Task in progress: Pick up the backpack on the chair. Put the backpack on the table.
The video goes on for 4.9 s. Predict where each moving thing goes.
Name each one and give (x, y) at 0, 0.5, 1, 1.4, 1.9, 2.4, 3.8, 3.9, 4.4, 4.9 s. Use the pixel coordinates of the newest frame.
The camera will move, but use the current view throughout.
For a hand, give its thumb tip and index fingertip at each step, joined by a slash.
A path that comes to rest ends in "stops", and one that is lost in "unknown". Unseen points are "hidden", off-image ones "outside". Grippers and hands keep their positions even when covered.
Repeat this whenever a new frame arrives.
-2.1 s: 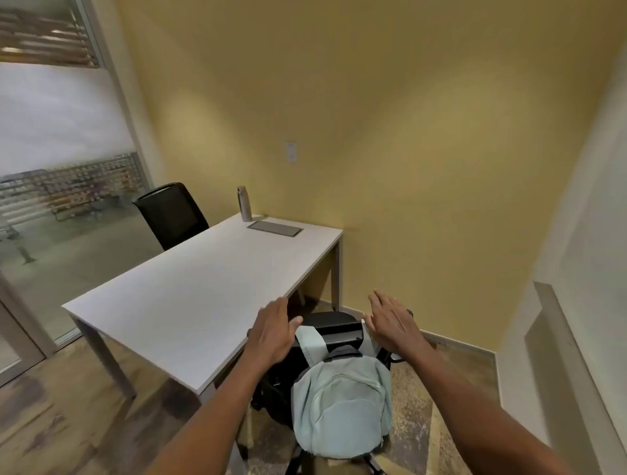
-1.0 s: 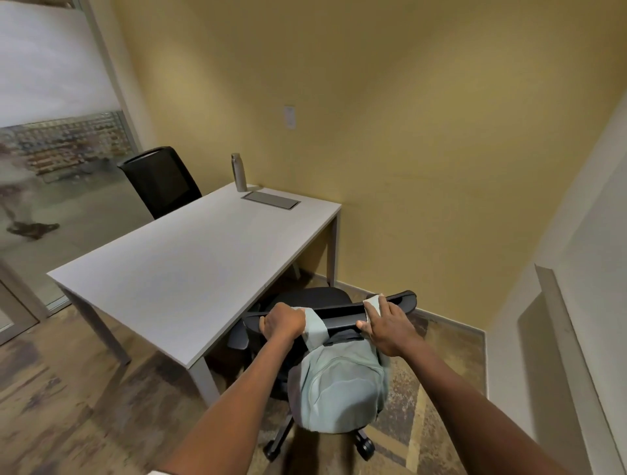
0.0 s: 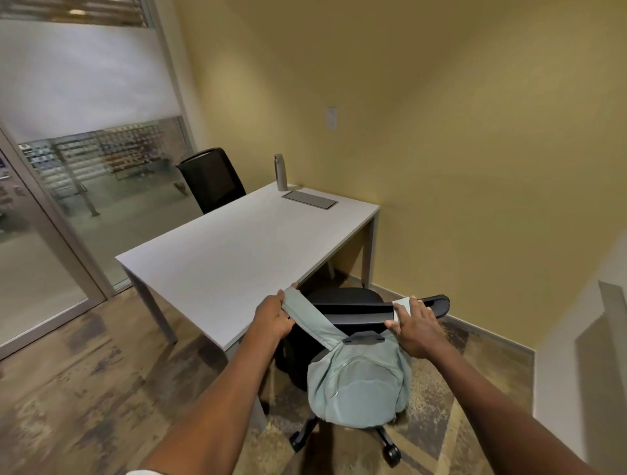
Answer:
pale green and black backpack: (360, 380) (367, 389) (381, 401) (396, 398) (445, 403) (474, 416) (481, 393) (490, 384) (599, 311) (562, 226)
left hand: (285, 294)/(291, 294) (283, 304)/(284, 304) (329, 309)/(324, 309) (354, 303)/(354, 301) (389, 316)/(389, 309) (416, 298)/(415, 301) (515, 285)/(525, 289) (524, 274)/(531, 279) (574, 202)/(550, 199) (536, 173)/(529, 182)
right hand: (390, 318)/(398, 301) (389, 320)/(398, 301) (400, 329)/(408, 308) (430, 322)/(447, 314) (478, 309)/(490, 315) (492, 299)/(515, 310) (517, 330)/(530, 330) (528, 319)/(539, 321) (594, 223)/(604, 233) (581, 167)/(587, 175)

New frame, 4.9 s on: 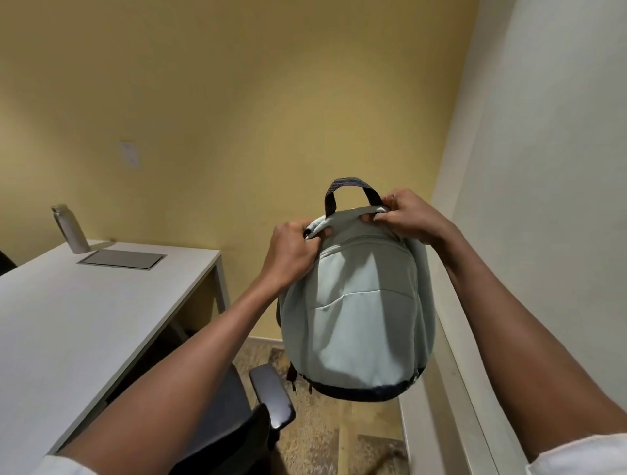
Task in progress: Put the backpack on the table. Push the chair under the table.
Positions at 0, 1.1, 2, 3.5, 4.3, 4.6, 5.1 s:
pale green and black backpack: (357, 302) (274, 219) (207, 206) (177, 220) stops
left hand: (323, 231)/(320, 242) (252, 169)/(251, 174) (180, 164)/(178, 164) (165, 222)/(149, 226) (163, 224)/(153, 224) (158, 219)/(144, 220) (165, 207)/(147, 204)
right hand: (363, 218)/(371, 226) (274, 167)/(277, 173) (207, 164)/(213, 168) (178, 207)/(166, 199) (192, 220)/(183, 216) (185, 217)/(177, 209) (181, 200)/(181, 188)

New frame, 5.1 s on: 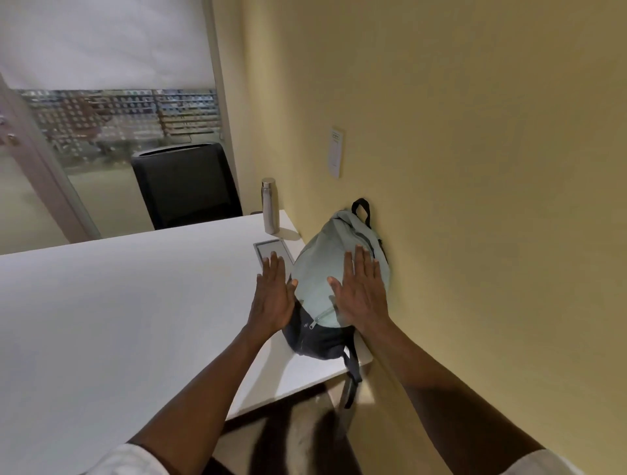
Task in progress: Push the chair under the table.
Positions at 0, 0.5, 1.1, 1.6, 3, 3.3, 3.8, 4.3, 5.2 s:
left hand: (295, 278)/(278, 256) (309, 324)/(281, 278) (276, 368)/(254, 307) (148, 474)/(139, 391) outside outside unknown
right hand: (331, 277)/(351, 250) (360, 306)/(383, 264) (359, 355)/(393, 301) outside/(339, 420) outside unknown

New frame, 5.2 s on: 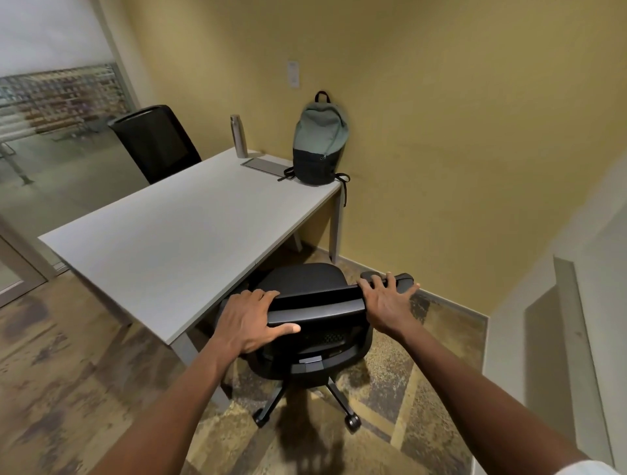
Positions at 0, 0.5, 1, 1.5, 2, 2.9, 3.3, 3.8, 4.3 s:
black wheeled office chair: (309, 331) (305, 306) (320, 279) (332, 248) (322, 235) (323, 214) (315, 213) stops
left hand: (297, 325)/(277, 289) (311, 295)/(284, 274) (331, 263)/(300, 253) (344, 235)/(311, 231) (336, 220)/(306, 218) (328, 200)/(300, 209) (316, 195)/(291, 206) (312, 194)/(285, 203) (313, 192)/(283, 196)
right hand: (370, 293)/(361, 281) (373, 269)/(358, 254) (380, 234)/(361, 227) (384, 210)/(359, 202) (370, 199)/(347, 191) (349, 177)/(331, 177) (339, 180)/(321, 176) (339, 175)/(315, 170) (337, 179)/(320, 162)

